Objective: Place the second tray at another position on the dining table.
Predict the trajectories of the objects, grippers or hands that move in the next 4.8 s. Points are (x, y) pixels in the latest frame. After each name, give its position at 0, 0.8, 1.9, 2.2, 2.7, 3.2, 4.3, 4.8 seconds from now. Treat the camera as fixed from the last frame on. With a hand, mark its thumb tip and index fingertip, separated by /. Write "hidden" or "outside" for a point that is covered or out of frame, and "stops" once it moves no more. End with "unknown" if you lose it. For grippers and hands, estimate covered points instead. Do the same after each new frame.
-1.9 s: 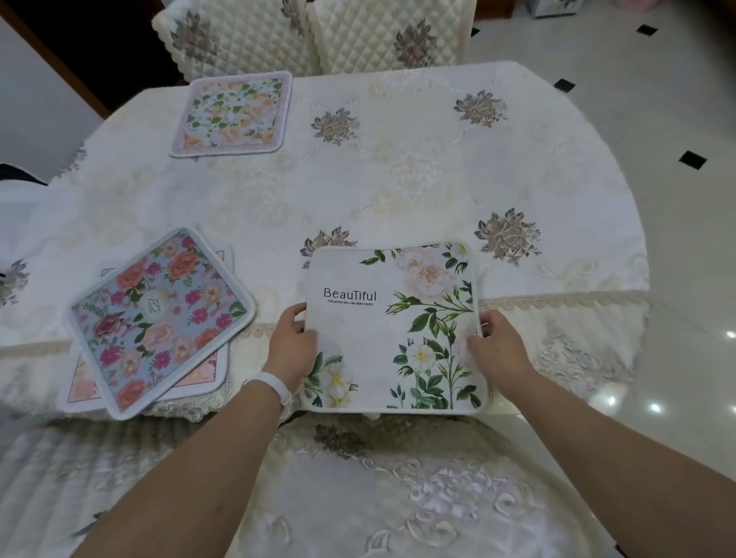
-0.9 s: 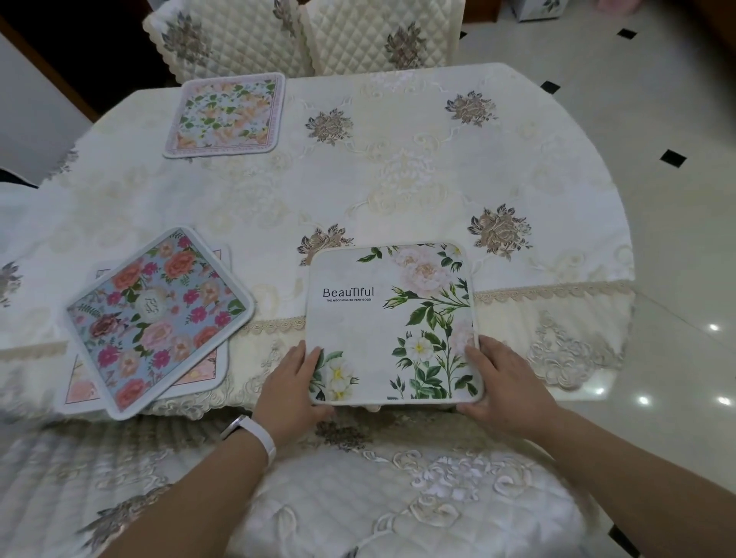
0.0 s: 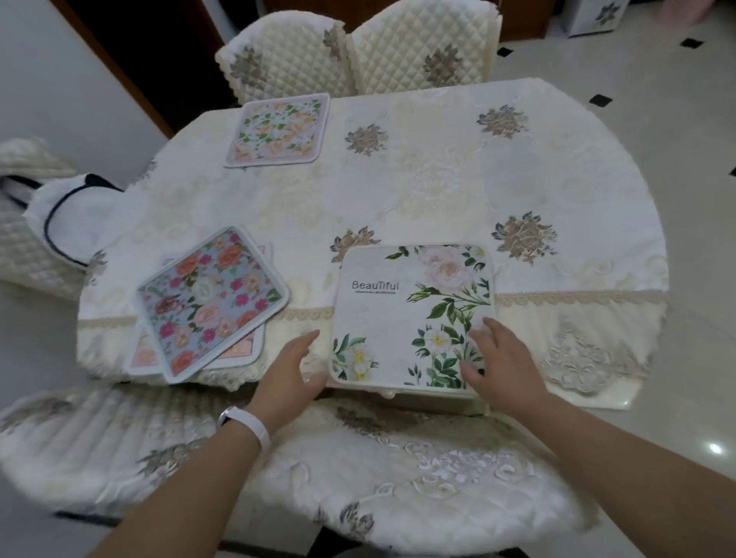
blue tray with colorful roses: (209, 299) (209, 299) (209, 296) (204, 298) (219, 309) (237, 312) (240, 314) (289, 304)
left hand: (326, 371)/(317, 330) (146, 331)/(148, 321) (162, 285)/(159, 273) (153, 308)/(143, 307) (182, 357)/(181, 363) (188, 344)/(190, 334) (190, 307)/(194, 292) (223, 300)/(224, 279)
right hand: (463, 362)/(472, 334) (271, 333)/(279, 329) (235, 329)/(249, 317) (225, 336)/(242, 333) (247, 345)/(252, 332) (267, 346)/(265, 327) (274, 324)/(284, 312) (341, 318)/(355, 298)

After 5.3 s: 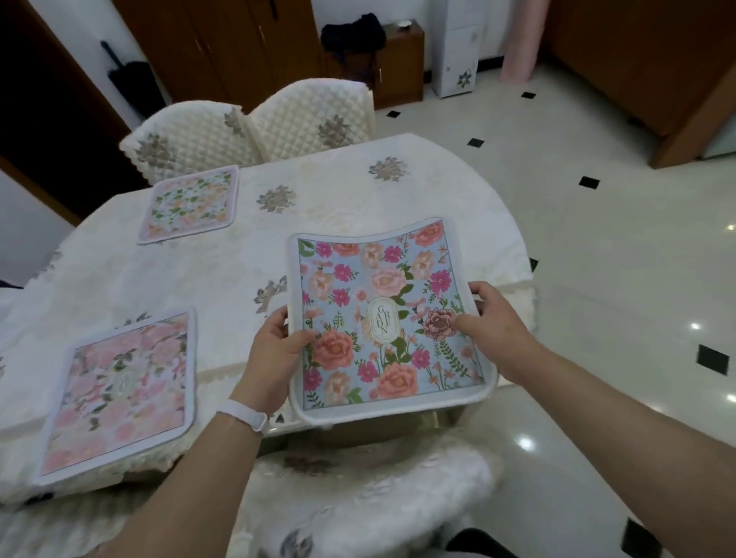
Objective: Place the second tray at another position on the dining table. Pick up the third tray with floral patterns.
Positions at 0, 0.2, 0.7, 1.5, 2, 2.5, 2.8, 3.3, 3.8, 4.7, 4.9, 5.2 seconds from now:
blue tray with colorful roses: (384, 321) (419, 308) (510, 304) (705, 221) (647, 154) (602, 78) (575, 66) (521, 39) (424, 52) (316, 47) (304, 45) (296, 59)
left hand: (316, 330)/(313, 308) (346, 315)/(344, 293) (437, 300)/(440, 282) (625, 223)/(616, 211) (588, 163)/(587, 152) (557, 89)/(554, 82) (539, 76)/(535, 72) (498, 54)/(492, 50) (410, 71)/(402, 69) (320, 62)/(313, 65) (312, 58)/(306, 61) (312, 70)/(307, 73)
right hand: (448, 315)/(455, 294) (485, 309)/(494, 288) (583, 321)/(595, 304) outside (709, 149)/(712, 139) (646, 73)/(650, 65) (611, 59)/(610, 53) (546, 29)/(541, 23) (441, 36)/(435, 31) (320, 36)/(314, 31) (303, 35)/(297, 30) (290, 50)/(283, 46)

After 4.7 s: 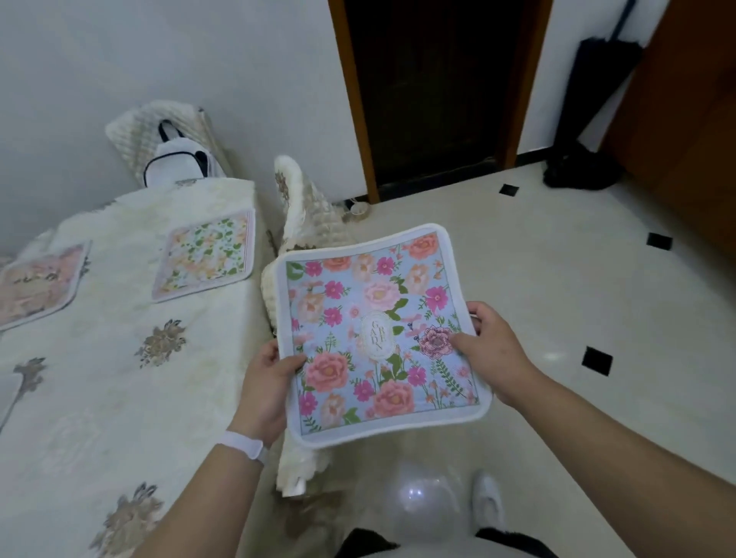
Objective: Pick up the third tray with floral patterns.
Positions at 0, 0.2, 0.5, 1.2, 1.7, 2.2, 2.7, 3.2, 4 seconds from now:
blue tray with colorful roses: (377, 335) (369, 316) (317, 324) (225, 351) (194, 418) (205, 428) (203, 423) stops
left hand: (306, 358)/(304, 345) (308, 338)/(304, 327) (254, 350)/(245, 341) (147, 406)/(135, 406) (129, 471)/(116, 464) (158, 476)/(144, 470) (200, 458)/(165, 482) (210, 448)/(170, 480) (235, 444)/(204, 473)
right hand: (449, 334)/(451, 315) (443, 291)/(443, 274) (377, 281)/(372, 265) (225, 289)/(217, 279) (171, 345)/(167, 338) (189, 354)/(183, 352) (226, 345)/(215, 343) (236, 348)/(221, 347) (249, 348)/(219, 347)

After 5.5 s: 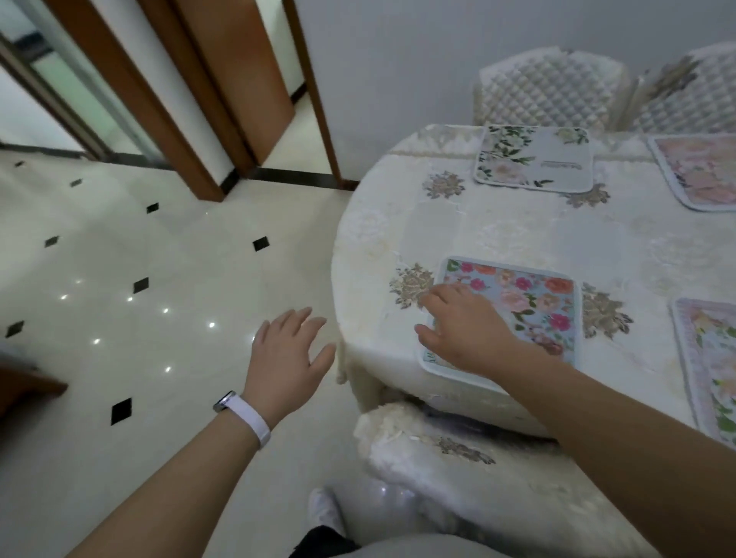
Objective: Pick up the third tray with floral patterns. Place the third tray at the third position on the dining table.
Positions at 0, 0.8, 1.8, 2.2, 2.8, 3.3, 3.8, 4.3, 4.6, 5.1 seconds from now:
left hand: (329, 344)/(322, 326) (54, 350)/(75, 330) (140, 181)/(148, 180) (189, 153)/(196, 154) (229, 83)/(238, 82) (288, 59)/(295, 54) (351, 31)/(360, 33) (417, 15)/(428, 20) (452, 2)/(465, 5) (512, 11)/(525, 18)
right hand: (419, 324)/(422, 300) (123, 328)/(145, 304) (199, 167)/(206, 161) (227, 141)/(242, 144) (252, 82)/(267, 81) (313, 61)/(326, 60) (376, 35)/(388, 37) (426, 16)/(441, 22) (449, 10)/(460, 15) (513, 23)/(526, 30)

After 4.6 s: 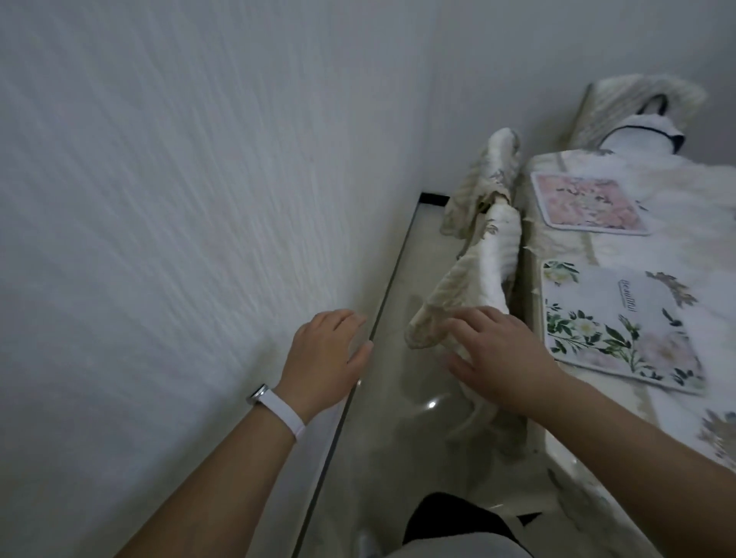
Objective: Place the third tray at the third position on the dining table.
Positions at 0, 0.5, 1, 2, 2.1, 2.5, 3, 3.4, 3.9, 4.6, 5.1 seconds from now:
pink floral tray: (589, 202) (589, 202) (589, 202) (589, 202) (589, 202) (589, 202) (584, 197) (582, 208) (578, 209) (591, 221) (590, 217)
left hand: (366, 342)/(362, 320) (407, 257)/(406, 249) (480, 184)/(482, 182) (556, 149)/(564, 156) (556, 150)/(565, 156) (552, 142)/(560, 147) (551, 158)/(558, 163) (548, 167)/(553, 172) (553, 166)/(565, 163) (548, 190)/(550, 191) (543, 188)/(555, 186)
right hand: (449, 356)/(451, 336) (468, 265)/(475, 256) (527, 207)/(535, 207) (573, 181)/(586, 189) (574, 179)/(588, 186) (573, 174)/(588, 180) (566, 195)/(575, 206) (563, 203)/(576, 219) (560, 215)/(559, 217) (546, 211)/(547, 213) (564, 212)/(566, 218)

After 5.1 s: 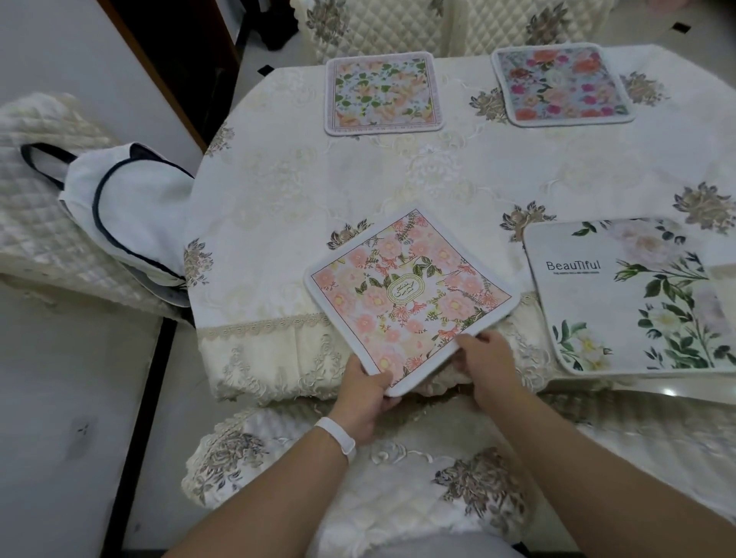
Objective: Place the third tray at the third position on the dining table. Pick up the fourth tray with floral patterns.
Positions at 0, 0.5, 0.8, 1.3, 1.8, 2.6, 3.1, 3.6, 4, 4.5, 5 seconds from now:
pink floral tray: (407, 292) (400, 283) (412, 290) (372, 288) (352, 303) (397, 307) stops
left hand: (391, 373)/(382, 351) (342, 342)/(337, 322) (366, 339)/(359, 327) (360, 359)/(347, 327) (301, 366)/(297, 323) (326, 345)/(334, 313) (342, 402)/(322, 339) (348, 389)/(327, 333) (349, 386)/(328, 332) (349, 383)/(331, 331) (350, 392)/(338, 343)
right hand: (458, 339)/(462, 335) (476, 329)/(478, 323) (468, 363)/(475, 352) (379, 369)/(382, 361) (440, 311)/(445, 302) (481, 363)/(483, 354) (457, 394)/(469, 338) (470, 385)/(477, 340) (474, 383)/(478, 341) (472, 382)/(477, 342) (478, 387)/(476, 343)

